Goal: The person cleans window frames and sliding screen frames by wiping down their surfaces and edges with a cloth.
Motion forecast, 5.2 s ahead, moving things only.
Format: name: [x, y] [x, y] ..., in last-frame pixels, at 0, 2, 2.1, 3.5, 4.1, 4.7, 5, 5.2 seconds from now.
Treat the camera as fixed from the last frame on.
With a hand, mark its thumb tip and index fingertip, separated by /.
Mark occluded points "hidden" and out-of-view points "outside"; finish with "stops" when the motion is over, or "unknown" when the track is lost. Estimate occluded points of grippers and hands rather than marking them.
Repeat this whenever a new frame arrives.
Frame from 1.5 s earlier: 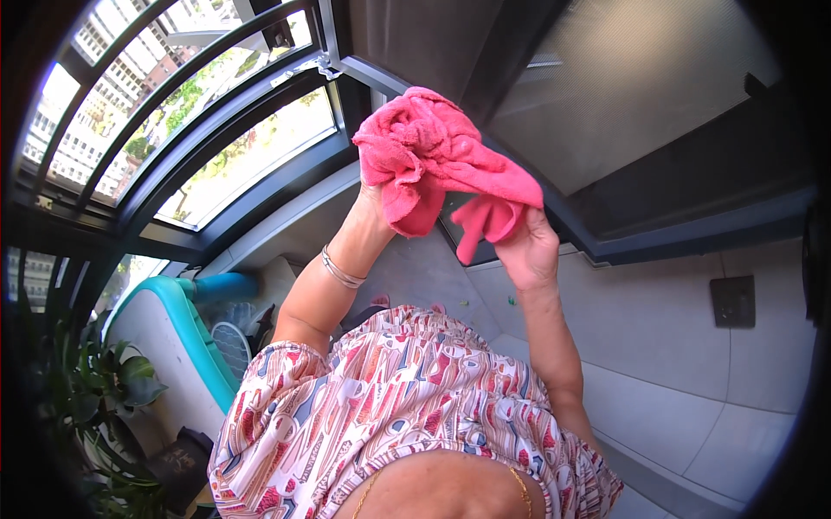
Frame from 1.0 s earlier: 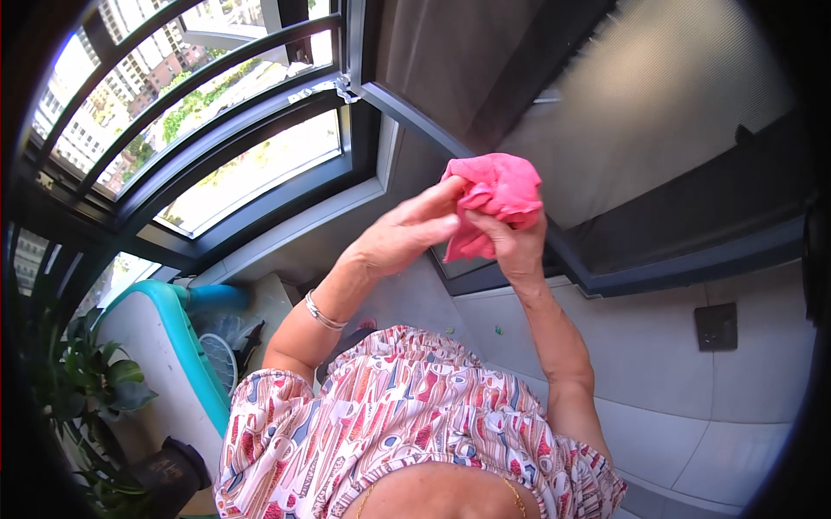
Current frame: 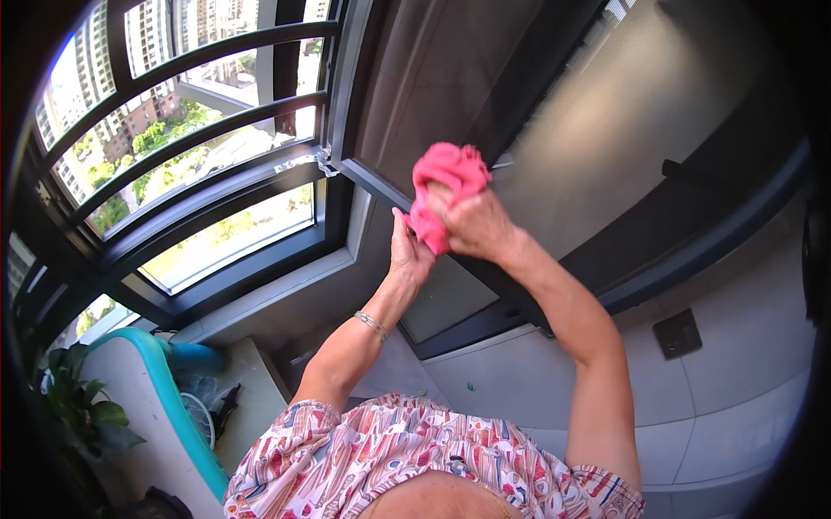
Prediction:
pink cleaning cloth: [444, 182] [616, 133] [550, 231] outside [439, 38] [452, 133] outside [441, 14]
dark-framed hinged window screen: [532, 130] [576, 93] [576, 94] [562, 79] [569, 94] [559, 100] [543, 97] [549, 95]
left hand: [399, 203]/[433, 198] [433, 205]/[421, 206] [434, 203]/[422, 205] [441, 213]/[424, 213] [441, 211]/[422, 211] [442, 208]/[423, 206] [442, 209]/[423, 212] [448, 211]/[428, 216]
right hand: [445, 222]/[429, 191] [604, 153]/[631, 123] [530, 251]/[532, 229] outside unknown

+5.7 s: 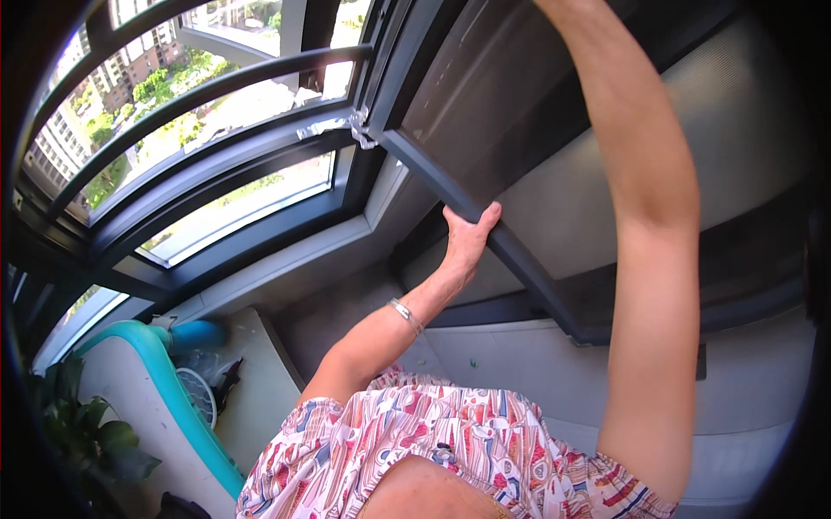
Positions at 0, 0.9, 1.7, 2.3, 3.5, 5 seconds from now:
pink cleaning cloth: [542, 140] [489, 263] [729, 256] [551, 308] [473, 208] [473, 221]
dark-framed hinged window screen: [571, 143] [557, 210] [568, 196] [565, 189] [588, 170] [574, 128]
left hand: [498, 204]/[467, 199] [455, 246]/[467, 235] [523, 252]/[494, 231] [515, 247]/[482, 228] [525, 251]/[493, 229] [459, 277]/[453, 268]
right hand: outside [498, 279]/[490, 263] [755, 240]/[783, 237] [554, 320]/[563, 304] [490, 202]/[488, 184] [499, 237]/[483, 217]

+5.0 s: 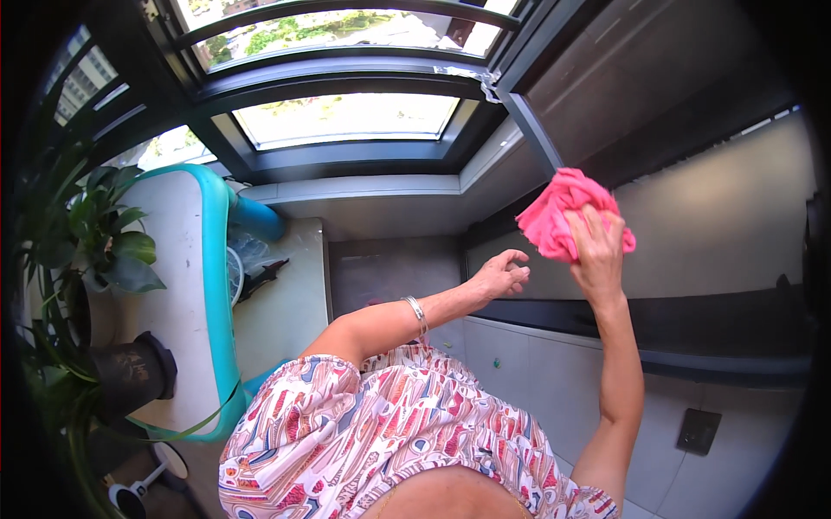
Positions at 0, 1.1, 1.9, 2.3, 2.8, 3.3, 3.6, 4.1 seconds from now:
pink cleaning cloth: [565, 214] [575, 217] [534, 378] [574, 344] [565, 340] [548, 369] [534, 379] hidden
dark-framed hinged window screen: [682, 169] [678, 152] [675, 192] [675, 192] [675, 192] [670, 201] [686, 188] [678, 137]
left hand: [526, 270]/[523, 261] [394, 93]/[398, 69] [513, 165]/[519, 128] [578, 310]/[604, 283] [580, 324]/[601, 295] [576, 300]/[582, 308] [560, 307]/[564, 306] [505, 306]/[523, 308]
right hand: [582, 241]/[575, 212] [590, 249]/[591, 220] [549, 373]/[551, 351] [578, 354]/[591, 339] [575, 348]/[591, 334] [556, 370]/[567, 349] [530, 386]/[540, 355] [527, 314]/[534, 279]

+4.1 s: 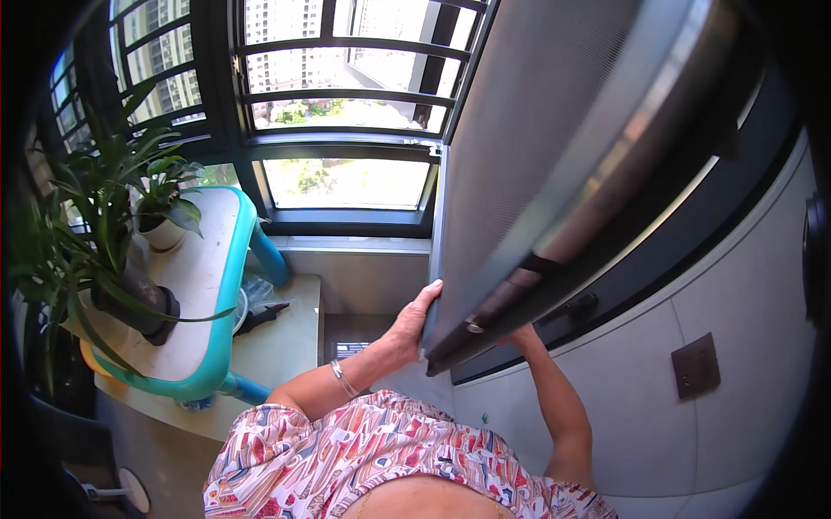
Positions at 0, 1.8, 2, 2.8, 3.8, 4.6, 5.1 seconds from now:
pink cleaning cloth: hidden hidden [446, 40] [469, 114] outside [364, 102] [366, 42]
dark-framed hinged window screen: [552, 136] [337, 96] [339, 91] [331, 58] [331, 45] [313, 58] [305, 96]
left hand: [437, 282]/[458, 291] [241, 247]/[240, 233] [235, 252]/[232, 242] [257, 229]/[252, 225] [263, 225]/[268, 229] [258, 223]/[266, 227] [255, 223]/[257, 223]

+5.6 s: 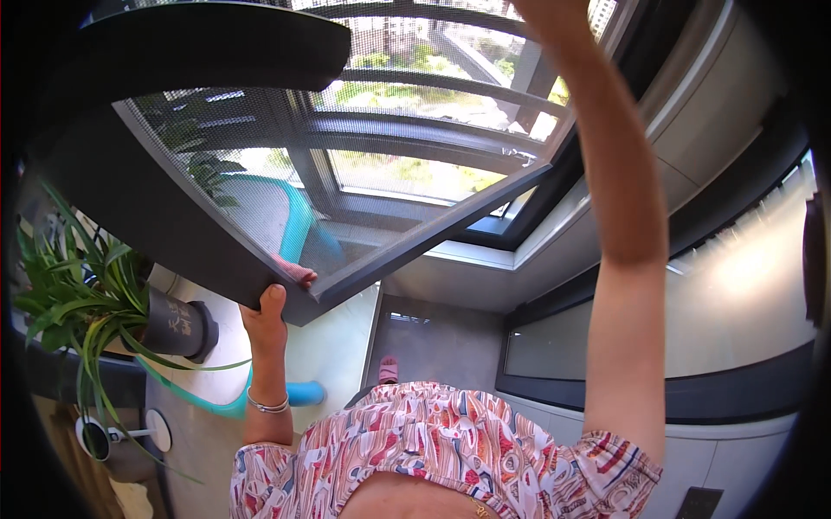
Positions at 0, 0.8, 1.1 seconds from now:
dark-framed hinged window screen: [331, 130] [367, 90] [361, 103]

